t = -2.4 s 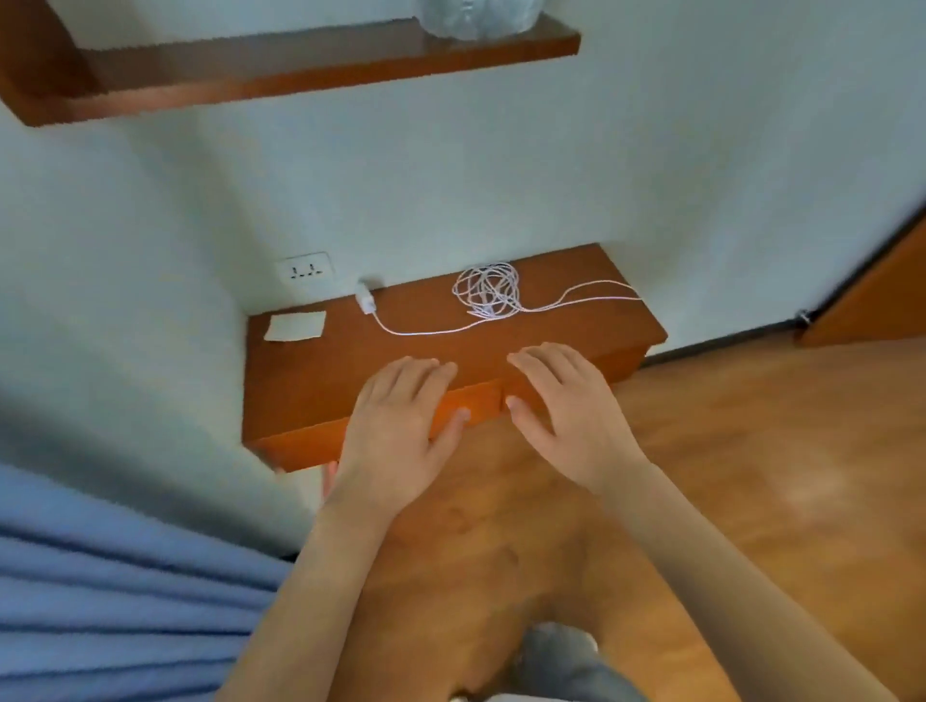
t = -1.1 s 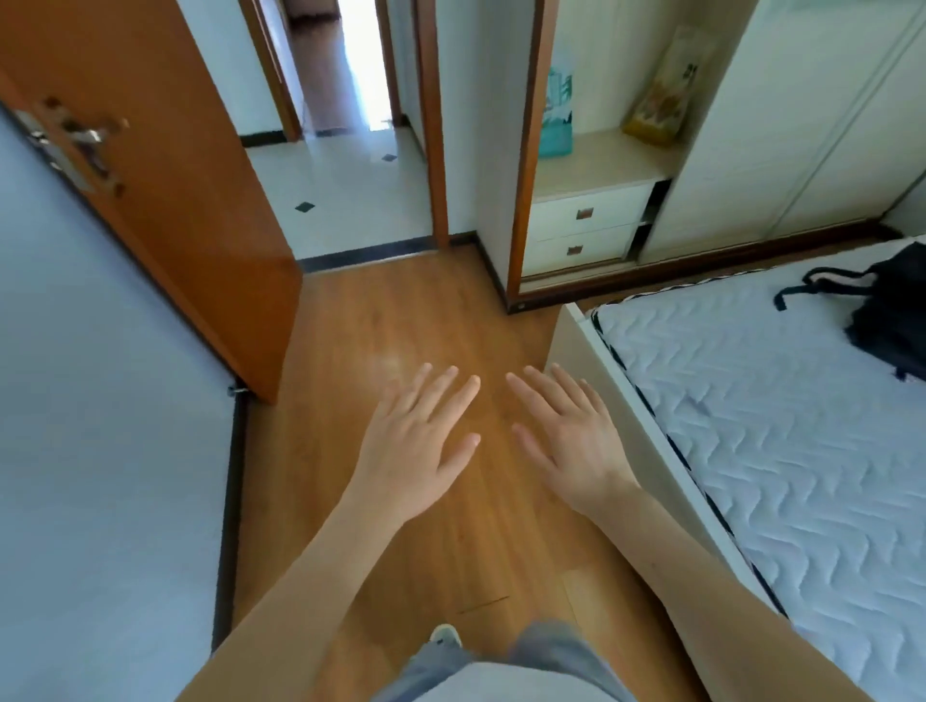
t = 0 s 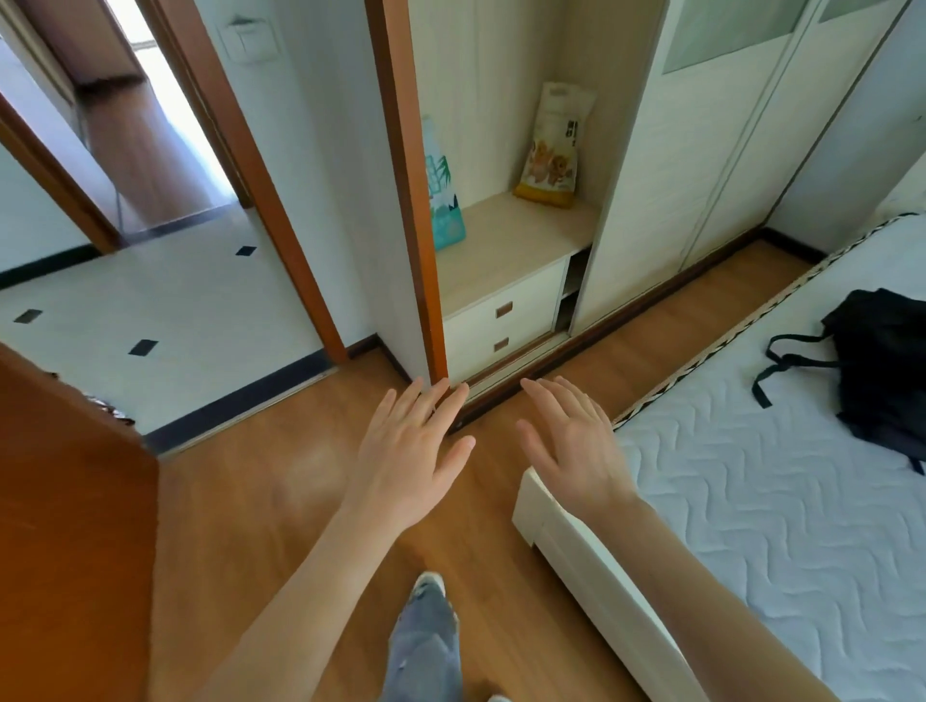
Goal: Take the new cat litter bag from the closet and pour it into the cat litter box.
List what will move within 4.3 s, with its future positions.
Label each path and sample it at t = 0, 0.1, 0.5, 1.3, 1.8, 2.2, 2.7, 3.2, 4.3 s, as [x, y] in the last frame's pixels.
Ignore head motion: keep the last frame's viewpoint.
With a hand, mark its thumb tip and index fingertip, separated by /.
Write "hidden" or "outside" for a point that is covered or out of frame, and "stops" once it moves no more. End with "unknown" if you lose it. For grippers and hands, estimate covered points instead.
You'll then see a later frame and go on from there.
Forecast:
teal cat litter bag: [440, 191] [440, 191] [440, 191] [440, 191] [440, 191] [440, 191] [440, 191] [415, 178] [453, 204]
left hand: [478, 435]/[464, 386] [473, 396]/[464, 355] [454, 266]/[458, 232] [496, 193]/[494, 172] [498, 150]/[482, 140] [469, 139]/[453, 129] [440, 124]/[421, 115] [426, 140]/[406, 133] [457, 165]/[453, 172]
right hand: [520, 416]/[520, 380] [514, 382]/[515, 354] [489, 260]/[501, 246] [517, 179]/[520, 170] [523, 136]/[518, 133] [490, 127]/[484, 122] [439, 121]/[428, 105] [425, 128]/[424, 127] [487, 167]/[480, 156]

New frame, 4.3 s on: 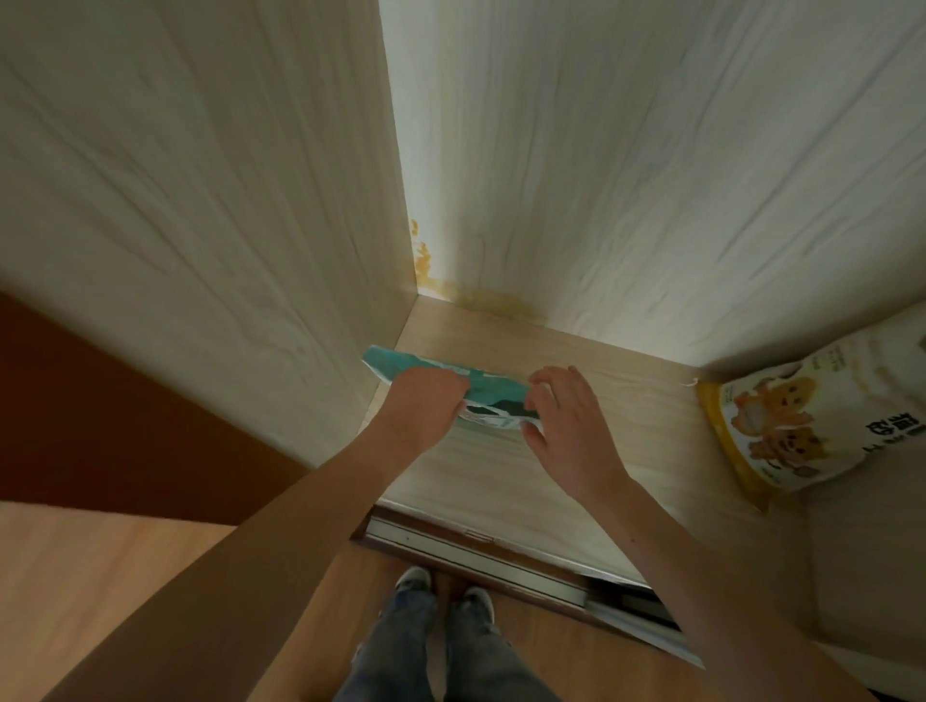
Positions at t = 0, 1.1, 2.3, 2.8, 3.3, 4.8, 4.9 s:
teal cat litter bag: [477, 395] [243, 699] outside outside hidden hidden hidden
left hand: [466, 388]/[461, 385] outside outside unknown
right hand: [528, 430]/[530, 402] outside/[190, 695] outside unknown

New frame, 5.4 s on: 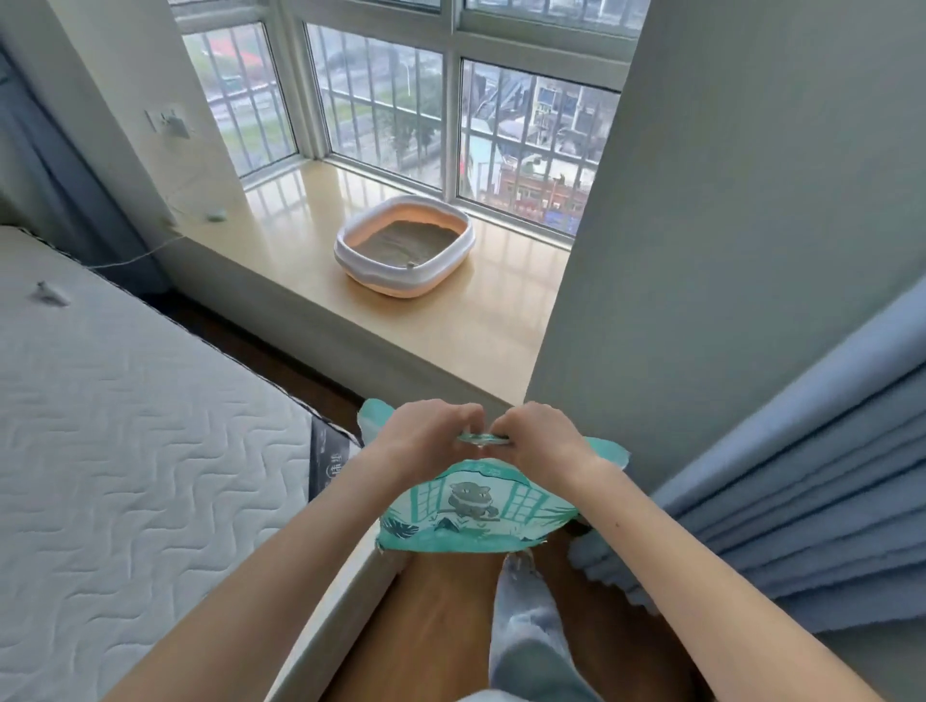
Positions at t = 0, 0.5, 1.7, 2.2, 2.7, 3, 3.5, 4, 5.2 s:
teal cat litter bag: [477, 492] [482, 314] [348, 137] [331, 118] [316, 117] [321, 115] [326, 131] [323, 139] [328, 144]
left hand: [486, 441]/[477, 427] [477, 277]/[467, 279] [301, 125]/[262, 95] [303, 162]/[288, 143] [282, 147]/[280, 145] [283, 136]/[284, 135] [283, 128]/[280, 129] [292, 135]/[283, 135] [266, 168]/[254, 160]
right hand: [478, 442]/[496, 448] [474, 291]/[487, 290] [351, 110]/[367, 112] [326, 69]/[339, 72] [341, 92]/[351, 77] [349, 90]/[359, 76] [366, 120]/[373, 123] [331, 89]/[334, 62] [318, 133]/[328, 135]

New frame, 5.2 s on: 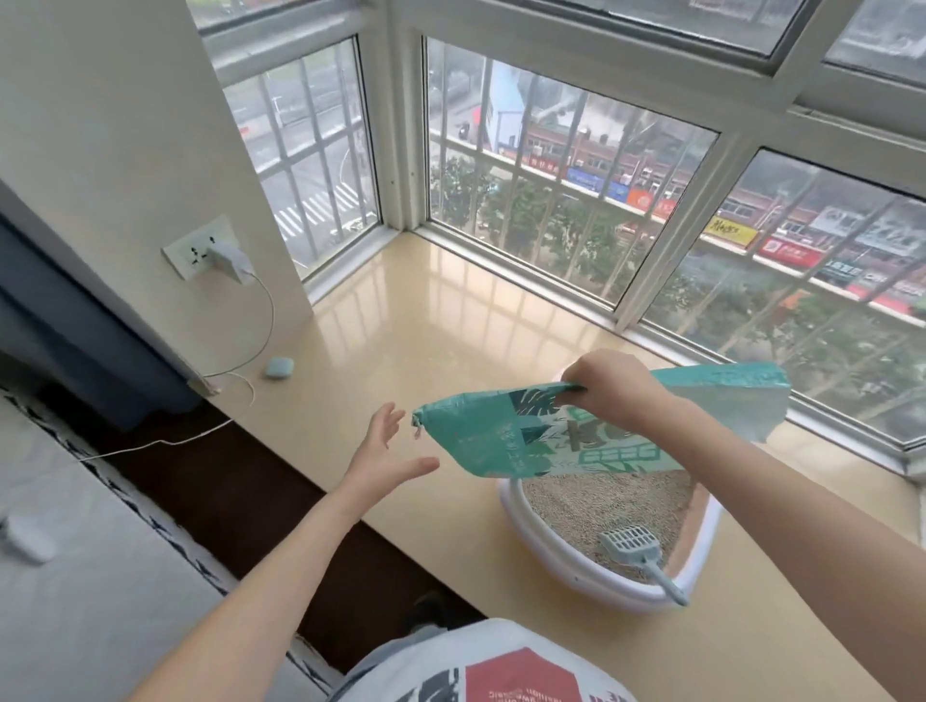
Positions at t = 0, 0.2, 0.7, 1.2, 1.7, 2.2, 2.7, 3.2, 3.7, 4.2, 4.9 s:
teal cat litter bag: [586, 428] [588, 430] [585, 426] [591, 417] [597, 415] [599, 418] [595, 416] [590, 420] [596, 421] [567, 433] [555, 422]
left hand: [439, 461]/[396, 405] [466, 458]/[451, 421] [454, 425]/[449, 420] [483, 393]/[475, 397] [520, 374]/[500, 382] [542, 360]/[525, 365] [538, 357]/[520, 361] [476, 388]/[475, 385] [514, 399]/[508, 359] [529, 389]/[510, 405] [555, 376]/[539, 385]
right hand: [557, 394]/[582, 401] [558, 398]/[579, 403] [571, 389]/[586, 392] [609, 382]/[611, 383] [630, 391]/[636, 397] [634, 397]/[634, 400] [634, 393]/[636, 398] [601, 382]/[605, 388] [581, 380]/[587, 391] [620, 401]/[623, 398] [613, 335]/[616, 348]

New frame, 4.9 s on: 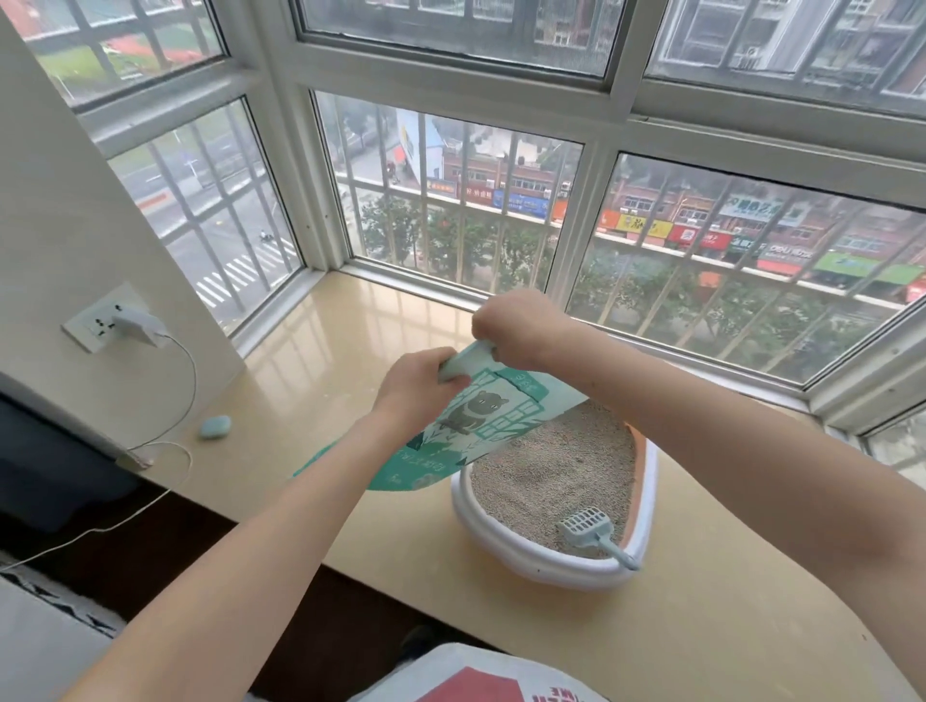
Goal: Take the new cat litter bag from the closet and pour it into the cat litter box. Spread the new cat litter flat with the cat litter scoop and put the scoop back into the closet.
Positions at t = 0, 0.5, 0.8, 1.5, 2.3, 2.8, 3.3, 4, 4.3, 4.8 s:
teal cat litter bag: [466, 417] [454, 406] [432, 415] [390, 415] [400, 432] [444, 414] [489, 380] [448, 399] stops
pale blue litter scoop: [593, 534] [593, 534] [593, 534] [593, 534] [593, 534] [593, 534] [584, 531] [577, 524] [564, 453] [547, 489]
left hand: [461, 375]/[444, 386] [435, 371]/[432, 385] [383, 392]/[368, 413] [329, 436]/[326, 441] [400, 391]/[380, 369] [413, 374]/[415, 387] [499, 413]/[485, 369] [530, 462]/[537, 455] [510, 460]/[516, 453] [498, 475]/[503, 468]
right hand: [504, 330]/[504, 339] [537, 372]/[531, 346] [503, 351]/[499, 354] [413, 334]/[408, 340] [417, 364]/[411, 368] [543, 396]/[534, 384] [595, 498]/[592, 492] [602, 531]/[597, 508] [585, 458]/[577, 446] [556, 495]/[556, 479]

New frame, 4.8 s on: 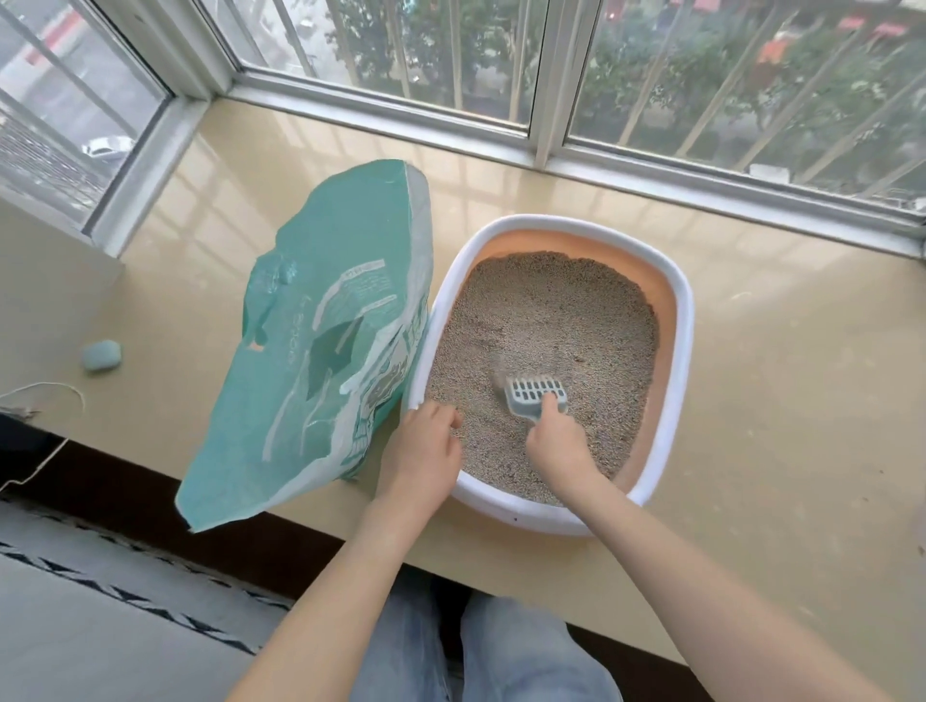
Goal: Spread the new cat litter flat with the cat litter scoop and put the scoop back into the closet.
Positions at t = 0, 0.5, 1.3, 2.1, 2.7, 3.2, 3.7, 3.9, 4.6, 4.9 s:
pale blue litter scoop: [537, 400] [530, 341] [590, 363] [547, 430] [570, 402] [573, 420] [565, 434] [565, 435] [574, 405] [579, 355]
left hand: [449, 427]/[459, 411] [437, 428]/[449, 414] [461, 427]/[472, 416] [479, 428]/[490, 416] [492, 426]/[504, 420] [498, 422]/[511, 416] [492, 434]/[502, 426] [492, 436]/[503, 427] [493, 440]/[506, 427] [504, 428]/[518, 415]
right hand: [543, 427]/[544, 401] [536, 370]/[540, 341] [593, 392]/[601, 354] [569, 458]/[558, 440] [585, 430]/[577, 408] [592, 451]/[584, 427] [586, 466]/[582, 437] [587, 468]/[585, 435] [599, 459]/[589, 428] [605, 408]/[598, 382]

